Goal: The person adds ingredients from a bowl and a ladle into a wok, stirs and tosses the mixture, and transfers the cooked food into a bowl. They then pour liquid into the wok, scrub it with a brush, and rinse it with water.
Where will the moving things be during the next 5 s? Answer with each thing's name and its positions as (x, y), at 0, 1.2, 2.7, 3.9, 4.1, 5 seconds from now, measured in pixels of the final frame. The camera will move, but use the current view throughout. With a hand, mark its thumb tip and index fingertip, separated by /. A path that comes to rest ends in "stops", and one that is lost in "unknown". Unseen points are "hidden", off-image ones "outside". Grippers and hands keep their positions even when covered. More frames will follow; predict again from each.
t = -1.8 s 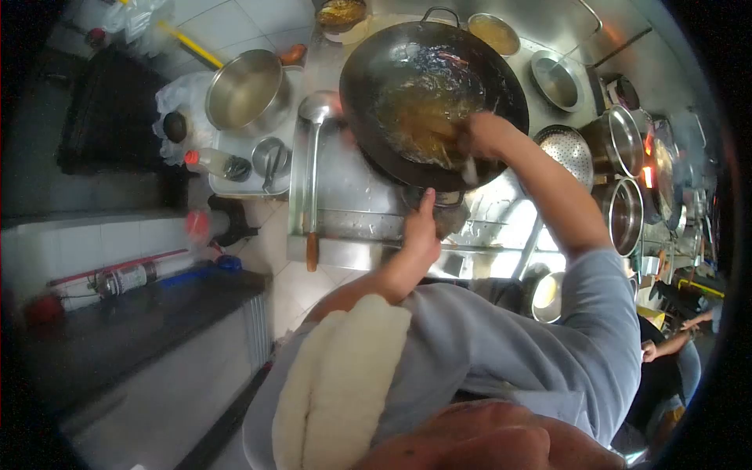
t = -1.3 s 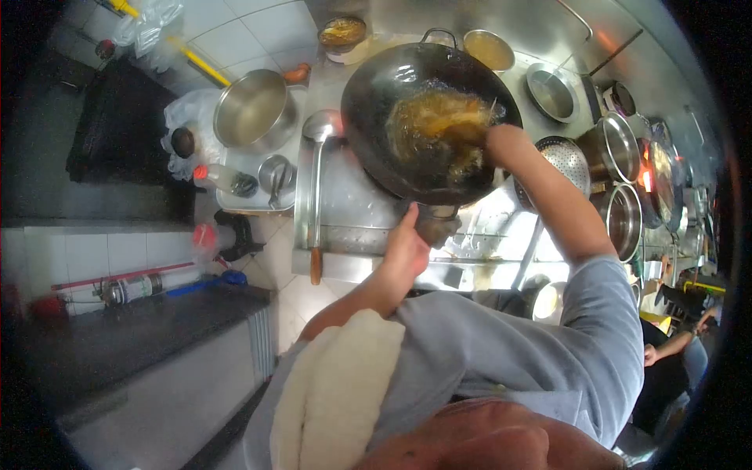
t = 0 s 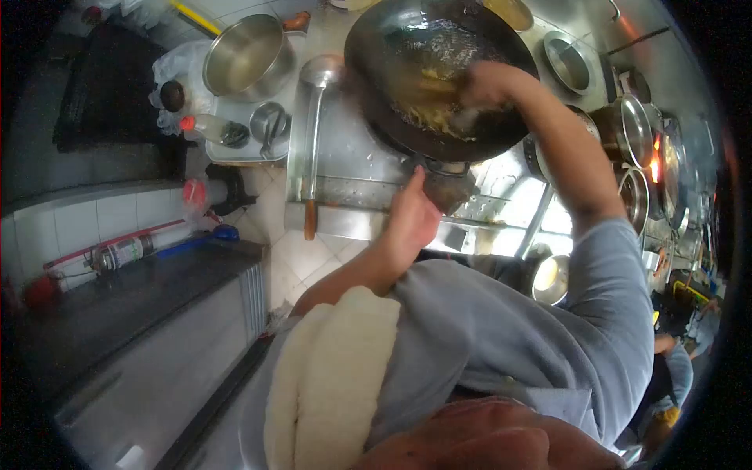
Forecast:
large black wok: (442, 78) (445, 77) (447, 78) (446, 131) (451, 139) (510, 129)
bamboo wok brush: (444, 88) (495, 59) (487, 93) (547, 130) (526, 109) (535, 116)
gray-brown rag: (444, 188) (434, 185) (438, 179) (421, 256) (434, 269) (495, 212)
left hand: (422, 162)/(441, 156) (413, 159)/(428, 151) (420, 146)/(433, 149) (413, 227)/(415, 220) (427, 239)/(427, 235) (517, 234)/(476, 211)
right hand: (463, 100)/(467, 93) (509, 83)/(510, 71) (516, 117)/(509, 102) (549, 179)/(566, 137) (538, 149)/(542, 109) (525, 150)/(541, 126)

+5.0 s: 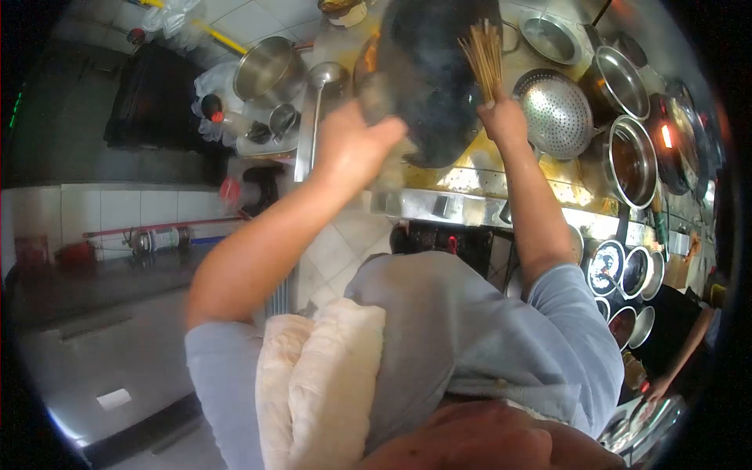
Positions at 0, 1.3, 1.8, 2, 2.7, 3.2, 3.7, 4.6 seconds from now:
large black wok: (437, 73) (414, 61) (410, 60) (413, 58) (410, 58) (412, 58) (415, 61) (422, 55)
bamboo wok brush: (485, 70) (496, 0) (480, 14) (430, 63) (474, 29) (445, 55) (466, 26) (393, 37)
gray-brown rag: (382, 108) (392, 135) (389, 131) (391, 131) (388, 126) (391, 129) (395, 136) (351, 191)
left hand: (399, 118)/(376, 117) (385, 119)/(395, 123) (381, 112)/(397, 119) (381, 114)/(398, 123) (381, 112)/(396, 115) (386, 119)/(396, 120) (385, 120)/(394, 119) (352, 198)/(343, 191)
right hand: (482, 103)/(497, 80) (463, 17)/outside (459, 32)/outside (421, 75)/(429, 45) (456, 40)/(468, 19) (439, 67)/(444, 60) (443, 44)/(460, 17) (383, 80)/(387, 35)

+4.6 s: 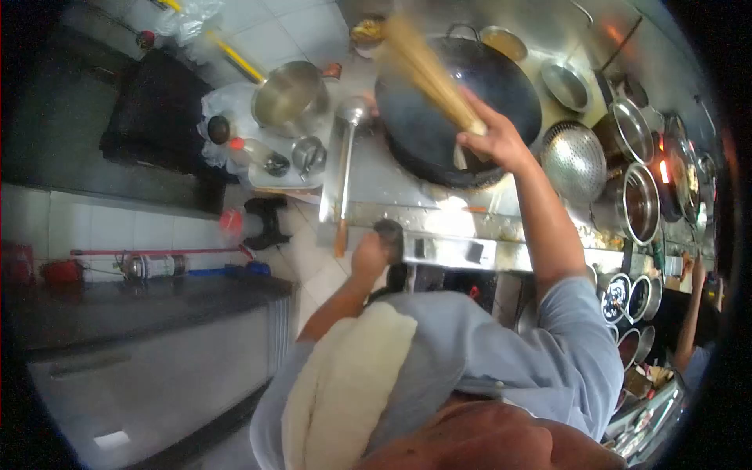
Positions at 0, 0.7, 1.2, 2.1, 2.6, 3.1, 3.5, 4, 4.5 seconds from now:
bamboo wok brush: (437, 80) (525, 222) (510, 223) (515, 218) stops
shallow steel bowl: hidden hidden outside outside outside outside (527, 302) (473, 79) (552, 434)
left hand: (386, 245)/(378, 237) (390, 244)/(380, 227) (378, 241)/(376, 227) (483, 375)/(491, 370) (495, 405)/(499, 402) (484, 390)/(490, 382) (462, 342)/(468, 333) (343, 279)/(350, 272) (485, 353)/(493, 353)
right hand: (462, 136)/(464, 87) (489, 251)/(521, 242) (477, 303)/(495, 285) outside outside outside (548, 332)/(538, 333) (500, 100)/(498, 92) (533, 447)/(525, 441)

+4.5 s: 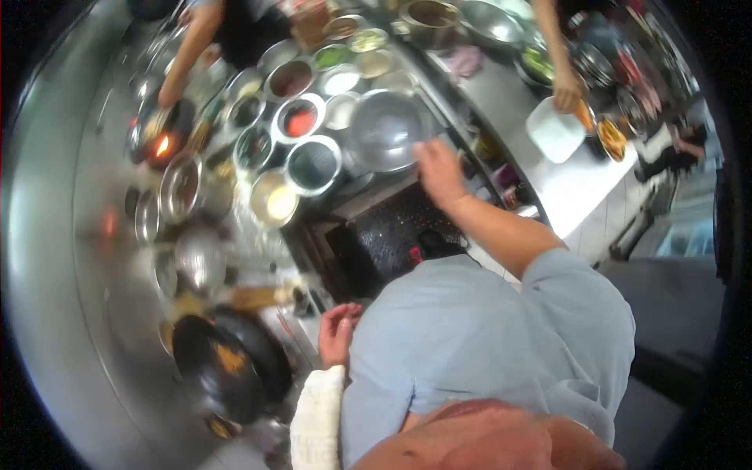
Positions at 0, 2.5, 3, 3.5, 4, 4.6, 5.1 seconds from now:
gray-brown rag: (347, 383) (347, 383) (347, 383) (347, 383) (347, 383) (334, 391) (273, 366)
long steel ladle with wooden grip: (320, 423) (320, 423) (320, 423) (320, 423) (320, 423) (288, 408) (197, 346)
shallow steel bowl: (385, 130) hidden (517, 74) hidden hidden hidden hidden
shallow steel bowl: (611, 139) (179, 323) (487, 103) (519, 84) hidden hidden hidden
left hand: (345, 317)/(343, 304) (331, 403)/(324, 397) (415, 245)/(412, 233) (412, 236)/(405, 229) (358, 434)/(359, 437) (331, 397)/(332, 403) (265, 396)/(268, 382)
right hand: (413, 143)/(420, 153) (192, 319)/(194, 315) (509, 126)/(505, 129) (503, 126)/(498, 133) (330, 381)/(328, 377) (303, 409)/(297, 401) (214, 338)/(199, 336)

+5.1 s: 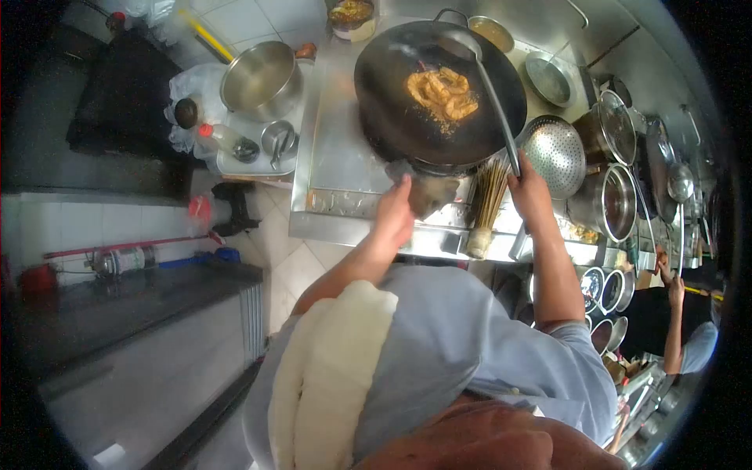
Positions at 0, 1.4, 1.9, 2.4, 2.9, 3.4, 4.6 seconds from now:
gray-brown rag: (428, 192) (440, 192) (438, 174) (440, 198) (433, 196) (430, 214) (435, 194)
long steel ladle with wooden grip: (498, 112) (494, 168) (527, 155) (509, 180) (512, 177) (493, 148) (509, 193)
left hand: (406, 173)/(415, 177) (428, 177)/(437, 180) (427, 154)/(435, 157) (429, 176)/(444, 176) (422, 168)/(433, 173) (425, 193)/(433, 196) (422, 173)/(426, 176)
right hand: (510, 173)/(518, 147) (538, 238)/(535, 204) (547, 257)/(557, 225) (565, 249)/(558, 214) (566, 256)/(566, 223) (535, 223)/(532, 190) (568, 279)/(568, 240)

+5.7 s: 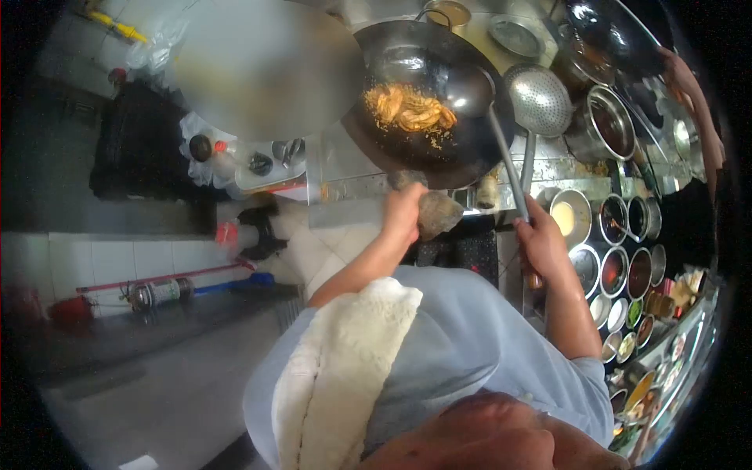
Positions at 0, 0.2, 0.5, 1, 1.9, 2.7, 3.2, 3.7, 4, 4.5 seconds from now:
large black wok: (425, 106) (450, 112) (462, 174) (468, 333) (489, 259) (489, 242) (502, 271) (497, 271) (499, 266) (492, 265)
gray-brown rag: (436, 213) (441, 225) (406, 261) (359, 329) (383, 249) (397, 259) (401, 254) (397, 247) (395, 254) (392, 263)
long steel ladle with wooden grip: (508, 162) (492, 209) (445, 282) (405, 445) (459, 432) (436, 308) (452, 382) (464, 442) (464, 452) (460, 313)
left hand: (421, 182)/(426, 184) (431, 193)/(435, 194) (411, 229)/(416, 231) (383, 322)/(387, 324) (400, 241)/(404, 246) (420, 243)/(417, 247) (424, 249)/(422, 258) (421, 241)/(421, 247) (418, 248)/(417, 253) (418, 252)/(415, 254)
right hand: (519, 219)/(525, 194) (508, 262)/(499, 238) (449, 351)/(450, 321) (348, 459)/(374, 442) (395, 414)/(417, 429) (408, 348)/(413, 328) (391, 417)/(413, 397) (424, 434)/(447, 438) (422, 438)/(440, 452) (402, 350)/(436, 339)

